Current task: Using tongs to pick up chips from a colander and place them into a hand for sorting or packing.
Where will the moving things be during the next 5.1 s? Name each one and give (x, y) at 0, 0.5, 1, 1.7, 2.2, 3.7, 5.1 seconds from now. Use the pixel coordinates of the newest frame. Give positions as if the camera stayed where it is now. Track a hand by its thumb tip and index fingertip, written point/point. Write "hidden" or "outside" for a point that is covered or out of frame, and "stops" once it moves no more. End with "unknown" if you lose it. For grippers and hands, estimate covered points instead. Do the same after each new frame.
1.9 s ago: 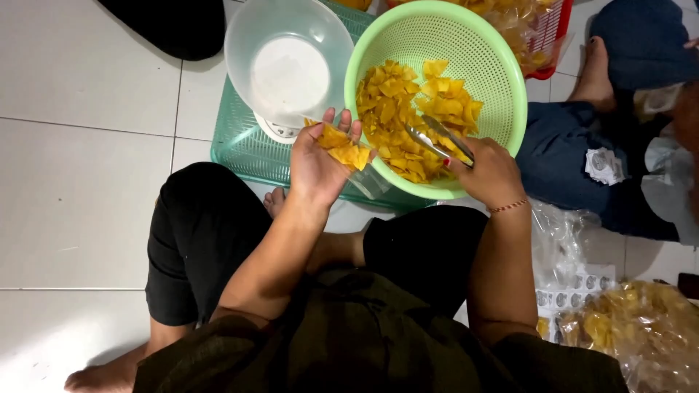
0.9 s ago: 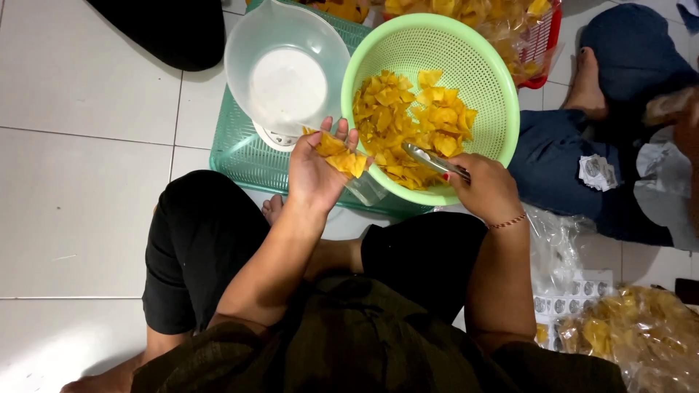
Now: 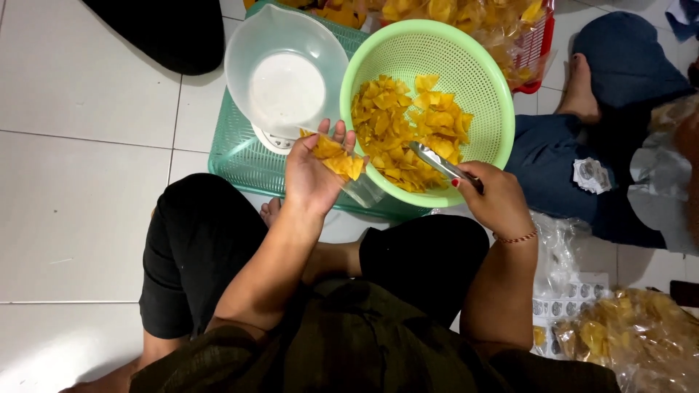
metal tongs: (446, 166) (450, 163) (450, 163) (448, 164) (450, 164) (452, 156) (446, 192)
left hand: (315, 138)/(324, 121) (314, 140)/(324, 124) (315, 141)/(324, 125) (315, 140)/(326, 124) (317, 140)/(328, 122) (301, 128)/(311, 110) (307, 132)/(320, 116)
right hand: (461, 182)/(458, 168) (465, 179)/(464, 166) (464, 181)/(464, 166) (461, 182)/(462, 167) (464, 181)/(463, 166) (460, 177)/(464, 160) (460, 214)/(453, 183)

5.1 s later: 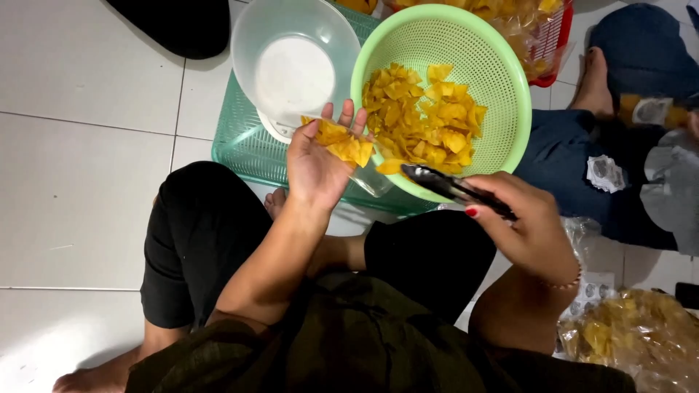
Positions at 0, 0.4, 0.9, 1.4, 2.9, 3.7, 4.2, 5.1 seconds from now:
metal tongs: (457, 190) (418, 192) (404, 179) (465, 157) (432, 186) (434, 179) (416, 95) (460, 90)
clear plastic bag with chips: (349, 150) (349, 152) (353, 142) (327, 134) (338, 138) (347, 138) (355, 129) (374, 122)
yellow chip: (390, 167) (360, 175) hidden hidden hidden hidden hidden hidden
yellow chip: hidden hidden hidden hidden (370, 160) (354, 149) hidden hidden
left hand: (314, 125)/(328, 108) (314, 124)/(327, 106) (343, 135)/(350, 115) (310, 121)/(318, 97) (323, 126)/(329, 102) (330, 124)/(340, 103) (336, 111)/(350, 103) (313, 99)/(348, 92)
right hand: (471, 213)/(465, 181) (439, 213)/(436, 183) (413, 191)/(414, 164) (482, 178)/(483, 153) (455, 208)/(451, 179) (447, 220)/(446, 169) (394, 145)/(410, 131) (415, 148)/(412, 116)

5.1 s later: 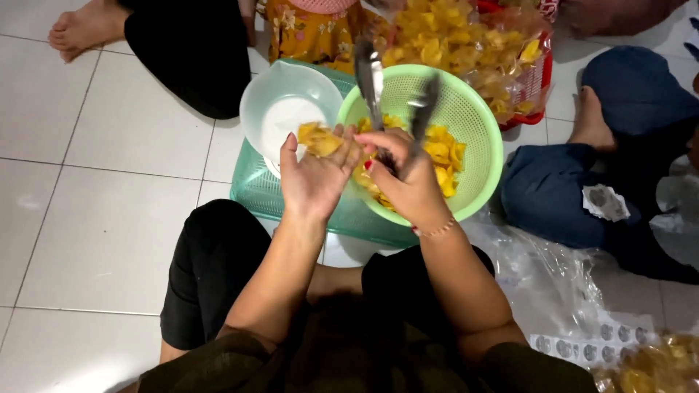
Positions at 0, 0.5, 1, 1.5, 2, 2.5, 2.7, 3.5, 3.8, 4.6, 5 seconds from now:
metal tongs: (395, 115) (407, 145) (409, 150) (372, 130) (379, 114) (404, 140) (399, 147) (392, 153) (377, 147) (406, 155) (397, 160)
clear plastic bag with chips: (339, 147) (336, 140) (326, 148) (302, 150) (293, 155) (292, 158) (289, 156) stops
left hand: (290, 133)/(324, 128) (320, 139)/(322, 131) (287, 128)/(305, 123) (264, 118)/(279, 117) (262, 126)/(274, 126) (257, 130)/(267, 131) (253, 130)/(263, 131) (253, 130)/(262, 131) (252, 131)/(262, 131) (251, 133)/(259, 122) (251, 133)/(261, 118)
right hand: (367, 164)/(357, 137) (371, 186)/(361, 173) (373, 194)/(366, 181) (346, 191)/(355, 154) (355, 162)/(366, 141) (402, 168)/(424, 139) (393, 173)/(416, 148) (394, 171)/(413, 155) (378, 167)/(401, 143) (415, 172)/(420, 156) (409, 175)/(410, 158)

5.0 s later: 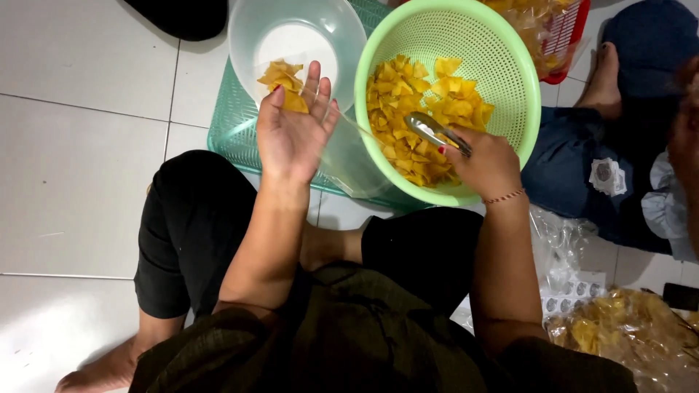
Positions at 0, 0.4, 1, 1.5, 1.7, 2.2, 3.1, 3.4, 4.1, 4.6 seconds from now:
metal tongs: (438, 133) (442, 133) (502, 134) (475, 131) (488, 136) (449, 161) (437, 149) (469, 113) (434, 129) (419, 140)
small bunch of yellow chips: hidden hidden hidden hidden hidden (389, 145) (337, 127) (337, 132) stops
left hand: (281, 92)/(290, 71) (278, 91)/(290, 72) (283, 90)/(294, 78) (274, 85)/(295, 87) (282, 90)/(293, 78) (287, 91)/(299, 76) (284, 94)/(306, 80) (288, 92)/(306, 90) stops
right hand: (451, 152)/(452, 132) (453, 153)/(454, 133) (510, 162)/(514, 130) (479, 150)/(485, 131) (498, 163)/(496, 136) (466, 187)/(464, 149) (460, 176)/(470, 132) (475, 140)/(491, 110) (446, 146)/(450, 131) (427, 153)/(435, 144)

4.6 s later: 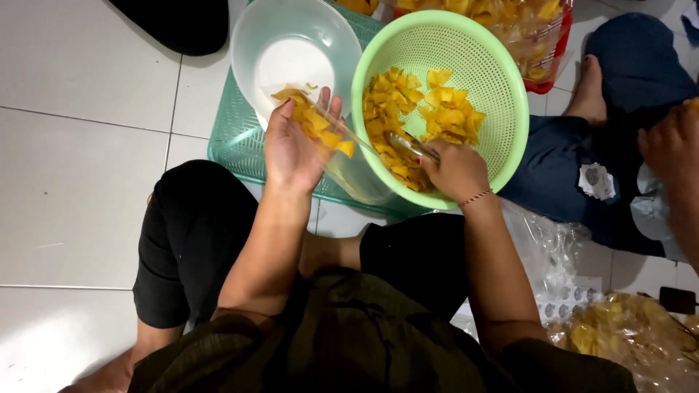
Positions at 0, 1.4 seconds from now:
metal tongs: (415, 147) (424, 161)
right hand: (423, 160)/(431, 151) (436, 177)/(443, 163)

